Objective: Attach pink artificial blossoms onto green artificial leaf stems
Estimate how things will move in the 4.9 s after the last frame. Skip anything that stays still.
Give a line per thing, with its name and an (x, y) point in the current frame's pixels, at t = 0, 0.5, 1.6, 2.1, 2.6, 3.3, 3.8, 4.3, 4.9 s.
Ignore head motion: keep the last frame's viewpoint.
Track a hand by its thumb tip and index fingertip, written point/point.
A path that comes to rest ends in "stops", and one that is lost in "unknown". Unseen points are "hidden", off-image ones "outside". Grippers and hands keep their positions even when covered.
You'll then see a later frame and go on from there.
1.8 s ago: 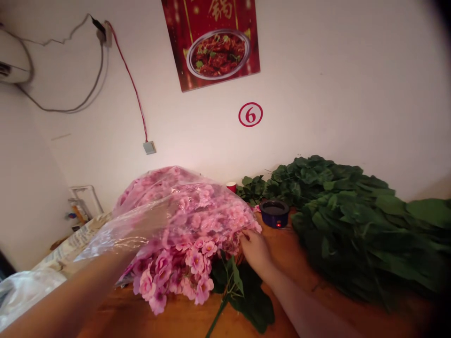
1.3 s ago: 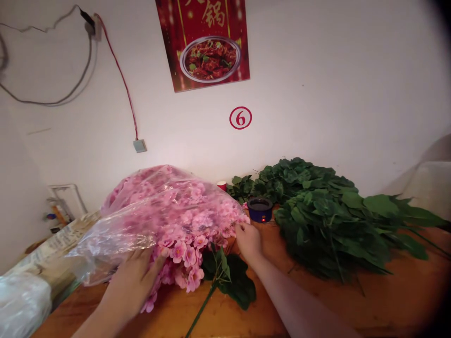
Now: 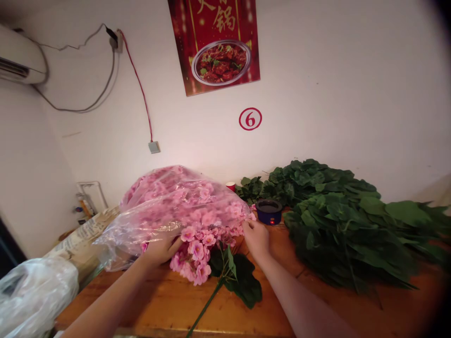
small pink blossom cluster: hidden hidden (251, 229) (252, 224) (254, 220) (251, 220) (245, 215) (246, 211) (244, 222)
clear plastic bag of pink blossoms: (176, 216) (178, 213) (171, 224) stops
left hand: (181, 236)/(184, 234) (186, 214)/(190, 215) (249, 283)/(245, 281) unknown
right hand: (247, 223)/(245, 232) (246, 223)/(243, 232) (261, 229)/(262, 238) unknown

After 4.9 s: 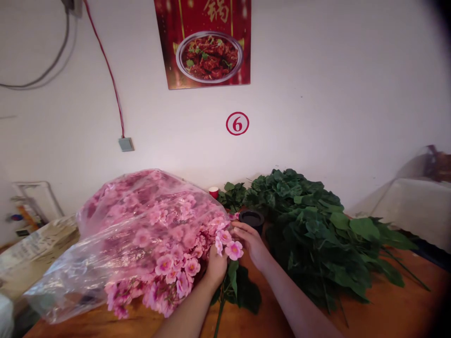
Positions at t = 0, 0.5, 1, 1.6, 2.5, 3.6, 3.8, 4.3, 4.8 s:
left hand: (232, 246)/(235, 241) (239, 249)/(237, 249) (238, 246)/(242, 253) (241, 255)/(243, 261) (240, 249)/(244, 255) (242, 258)/(243, 247) (240, 252)/(245, 249) (239, 246)/(241, 242) (237, 247)/(239, 244)
right hand: (235, 230)/(232, 224) (234, 241)/(234, 239) (236, 243)/(233, 232) (240, 234)/(234, 220) (237, 235)/(231, 229) (230, 239)/(231, 239) (231, 239)/(229, 238) (237, 229)/(235, 226) (226, 246)/(223, 247)

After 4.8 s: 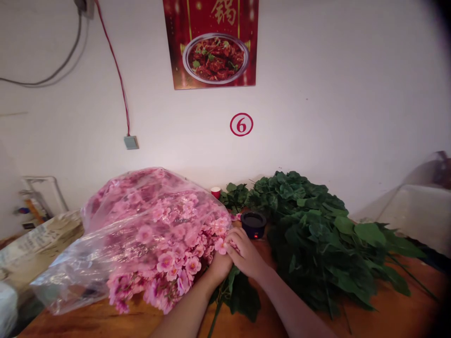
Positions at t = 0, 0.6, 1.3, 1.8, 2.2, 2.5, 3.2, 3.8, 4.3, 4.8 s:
small pink blossom cluster: (224, 245) (226, 247) (232, 251) (232, 249) (232, 249) (234, 243) (252, 221) (253, 221) (250, 217) (250, 212)
right hand: (228, 245)/(225, 246) (225, 247)/(222, 247) (232, 243)/(228, 245) (233, 244)/(224, 243) (235, 252)/(226, 247) (239, 239)/(234, 242) (257, 221)/(253, 221) (258, 220)/(255, 221) (257, 213)/(253, 218) (251, 210)/(251, 214)

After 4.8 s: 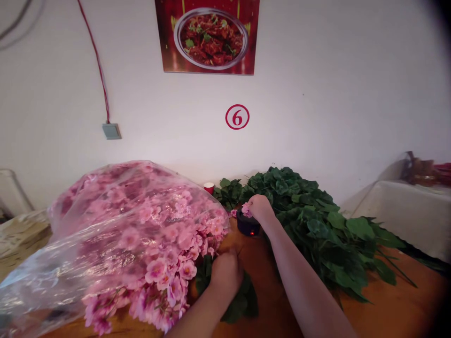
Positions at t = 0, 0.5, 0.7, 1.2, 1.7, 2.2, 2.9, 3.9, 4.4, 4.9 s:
green artificial leaf stem: (230, 291) (231, 290) (229, 289) (225, 283) (225, 282) (232, 285) stops
small pink blossom cluster: (247, 209) (249, 208) (250, 207) (249, 201) (250, 220) (258, 227) (259, 231) (258, 230) (261, 232) (256, 233)
left hand: (237, 260)/(235, 258) (238, 260)/(235, 255) (235, 259)/(235, 256) (231, 253)/(229, 249) (233, 254)/(228, 252) (239, 253)/(236, 260) (240, 255)/(236, 262) (239, 254)/(235, 261) (240, 255)/(237, 263) (241, 258)/(238, 265)

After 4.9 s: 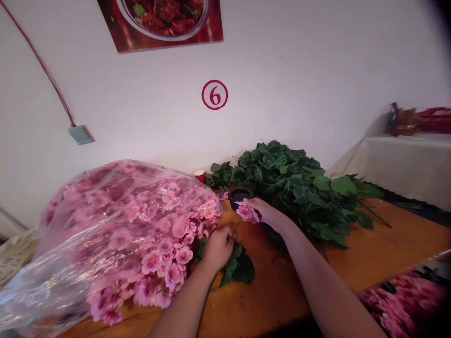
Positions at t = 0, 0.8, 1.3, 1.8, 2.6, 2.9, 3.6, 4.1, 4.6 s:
left hand: (234, 236)/(232, 242) (235, 237)/(232, 242) (234, 236)/(232, 242) (235, 237)/(232, 243) (233, 240)/(234, 243) (235, 240)/(235, 243) (237, 239)/(236, 242) (236, 240)/(234, 240) (230, 249)/(231, 245)

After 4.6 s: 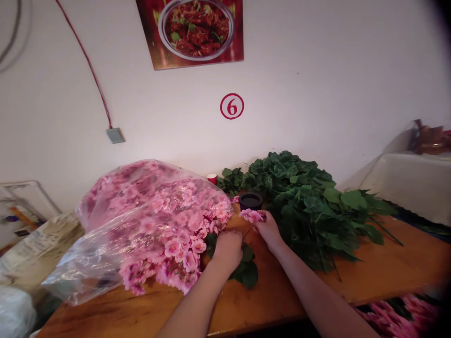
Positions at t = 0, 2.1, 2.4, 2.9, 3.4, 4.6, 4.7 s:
green artificial leaf stem: (235, 263) (227, 279) stops
small pink blossom cluster: (252, 216) hidden (247, 225) (244, 226) (240, 225) (244, 237) (244, 237)
left hand: (239, 245)/(240, 242) (229, 254)/(231, 258) (230, 250)/(232, 251) (239, 237)/(234, 232) (246, 239)/(247, 239) (248, 244)/(253, 239) (246, 241)/(251, 241)

